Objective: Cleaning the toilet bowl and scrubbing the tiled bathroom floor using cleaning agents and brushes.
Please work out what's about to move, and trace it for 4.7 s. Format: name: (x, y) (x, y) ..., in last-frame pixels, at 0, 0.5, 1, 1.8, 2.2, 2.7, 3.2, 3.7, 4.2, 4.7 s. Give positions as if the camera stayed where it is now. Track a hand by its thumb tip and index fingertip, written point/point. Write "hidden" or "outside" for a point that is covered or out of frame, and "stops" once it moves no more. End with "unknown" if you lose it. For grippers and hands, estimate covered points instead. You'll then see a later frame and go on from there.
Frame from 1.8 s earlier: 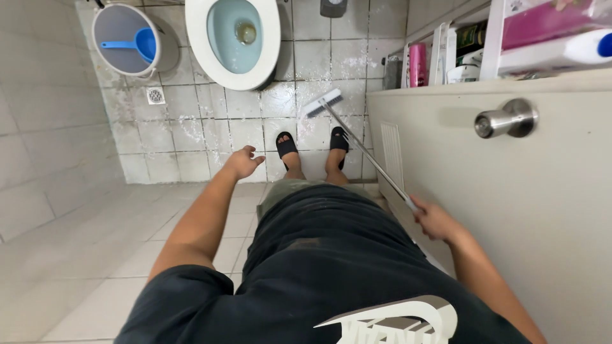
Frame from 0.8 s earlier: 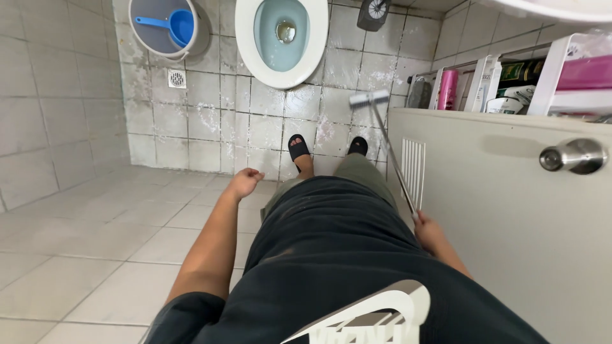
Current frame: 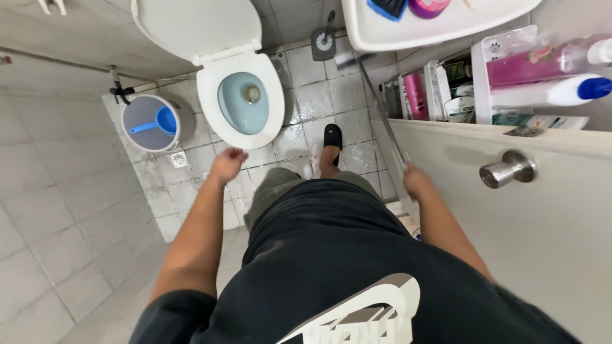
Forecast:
long-handled floor scrub brush: (382, 115) (366, 120) (354, 126) (329, 230) (283, 240) (328, 210) (311, 243) (337, 233) (268, 268) (264, 277)
left hand: (247, 156)/(242, 154) (238, 139)/(234, 137) (240, 111)/(236, 107) (289, 144)/(288, 135) (284, 155)/(284, 147) (287, 152)/(289, 143) (270, 148)/(269, 141) (245, 133)/(243, 126) (222, 194)/(227, 189) (198, 183)/(205, 177)
right hand: (406, 171)/(407, 163) (386, 189)/(384, 199) (356, 181)/(349, 194) (279, 268)/(260, 276) (240, 284)/(230, 289) (283, 255)/(264, 262) (267, 287)/(268, 286) (308, 245)/(308, 258) (226, 276)/(228, 286) (250, 304)/(243, 302)

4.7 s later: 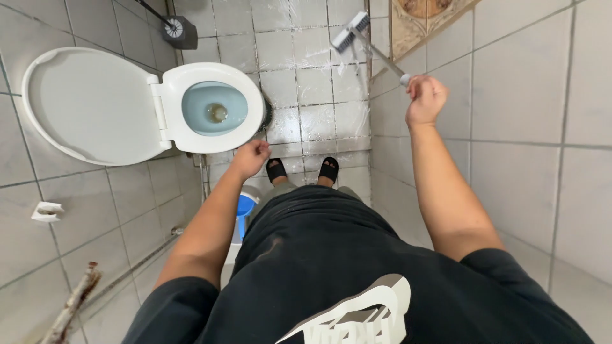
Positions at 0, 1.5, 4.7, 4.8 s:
long-handled floor scrub brush: (382, 58) (354, 164) (297, 95) (271, 101)
red toilet brush: hidden (244, 141) (237, 183) (240, 194)
left hand: (268, 151)/(265, 146) (237, 154)/(235, 151) (235, 196)/(238, 204) (234, 208)/(236, 217)
right hand: (419, 83)/(415, 96) (394, 242)/(391, 247) (338, 77)/(347, 88) (302, 77)/(313, 88)

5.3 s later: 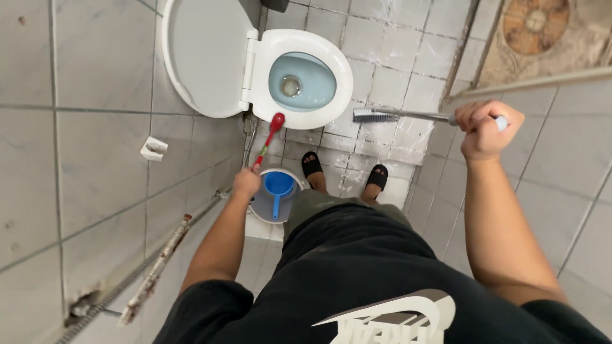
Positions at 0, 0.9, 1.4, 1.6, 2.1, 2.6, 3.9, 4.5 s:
long-handled floor scrub brush: (427, 117) (430, 109) (424, 104) (425, 101) (420, 93) (419, 90) (428, 104) (429, 111)
red toilet brush: (267, 144) (314, 145) (328, 91) (297, 57) (302, 75) (283, 77) (252, 85) (310, 121)
left hand: (259, 165)/(255, 171) (307, 159)/(302, 169) (311, 107)/(304, 117) (295, 84)/(290, 95) (282, 95)/(278, 106) (275, 104)/(273, 118) (241, 108)/(232, 117) (299, 139)/(297, 154)
right hand: (479, 120)/(477, 128) (479, 146)/(483, 151) (478, 135)/(480, 143) (481, 130)/(479, 141) (482, 116)/(484, 127) (477, 106)/(476, 121) (494, 111)/(489, 125) (491, 121)/(488, 134)

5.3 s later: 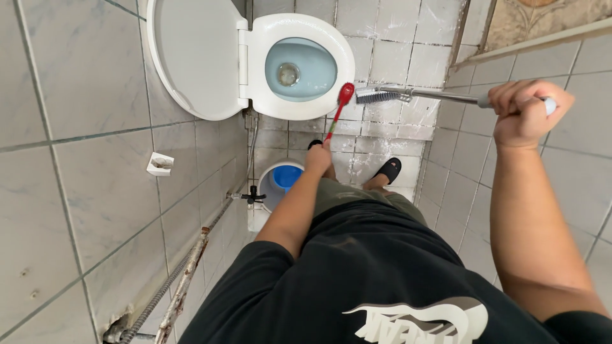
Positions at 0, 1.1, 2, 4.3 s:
long-handled floor scrub brush: (449, 97) (459, 104) (451, 112) (479, 121)
red toilet brush: (337, 117) (290, 92) (296, 93) (473, 41)
left hand: (324, 140)/(322, 149) (284, 100)/(277, 108) (283, 100)/(282, 116) (462, 33)/(453, 36)
right hand: (524, 97)/(521, 114) (533, 91)/(530, 108) (567, 103)/(560, 114) unknown

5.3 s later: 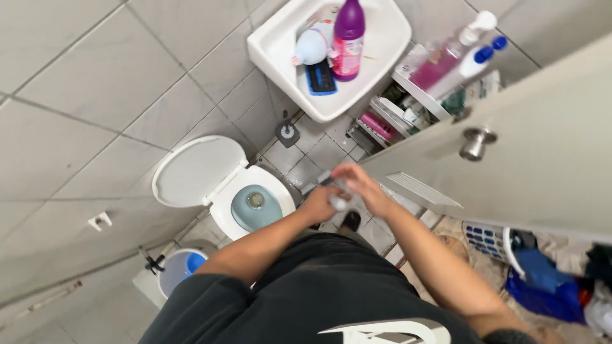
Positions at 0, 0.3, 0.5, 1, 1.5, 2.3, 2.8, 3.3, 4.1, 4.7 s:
long-handled floor scrub brush: (334, 194) (302, 195) (308, 207) (320, 227) (313, 285) (294, 305) (286, 305) (293, 305) (287, 298) (287, 303)
white cleaner bottle with red label: (316, 42) (312, 34) (313, 38) (318, 44) (280, 102) (260, 221) (253, 215) (269, 232) (299, 186) (256, 205)
left hand: (345, 205)/(345, 199) (312, 194)/(310, 198) (318, 202)/(316, 205) (328, 231)/(330, 233) (310, 302)/(316, 303) (279, 326)/(287, 327) (270, 327)/(277, 327) (276, 329)/(283, 328) (269, 323)/(276, 323) (267, 325)/(275, 324)
right hand: (349, 183)/(341, 171) (330, 77)/(322, 44) (325, 61)/(318, 23) (323, 55)/(316, 17) (293, 92)/(270, 72) (267, 217)/(268, 199) (265, 208)/(258, 190) (283, 222)/(275, 211) (304, 183)/(303, 166) (268, 199)/(262, 184)

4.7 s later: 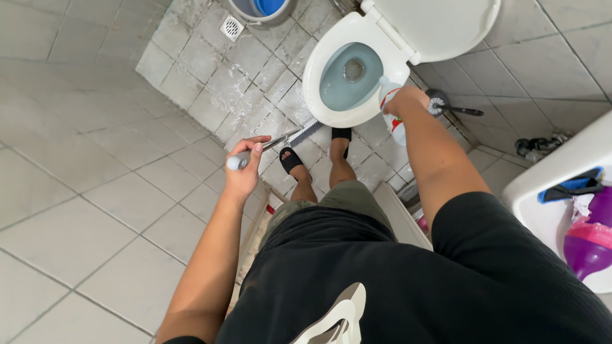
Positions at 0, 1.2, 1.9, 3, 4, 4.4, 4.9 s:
long-handled floor scrub brush: (267, 145) (275, 146) (282, 150) (275, 151) (227, 203) (232, 207) (217, 196)
white cleaner bottle with red label: (394, 110) (401, 124) (391, 117) (413, 238) (284, 153) (270, 155) (300, 174)
left hand: (261, 144)/(261, 151) (269, 146)/(269, 151) (272, 143)/(273, 150) (263, 127)/(263, 133) (238, 203)/(240, 200) (243, 208)/(244, 203) (215, 186)/(220, 190)
right hand: (383, 113)/(401, 103) (389, 124)/(409, 116) (386, 106)/(385, 107) (407, 228)/(419, 231) (266, 157)/(290, 141) (263, 168)/(273, 145) (283, 165)/(288, 169)

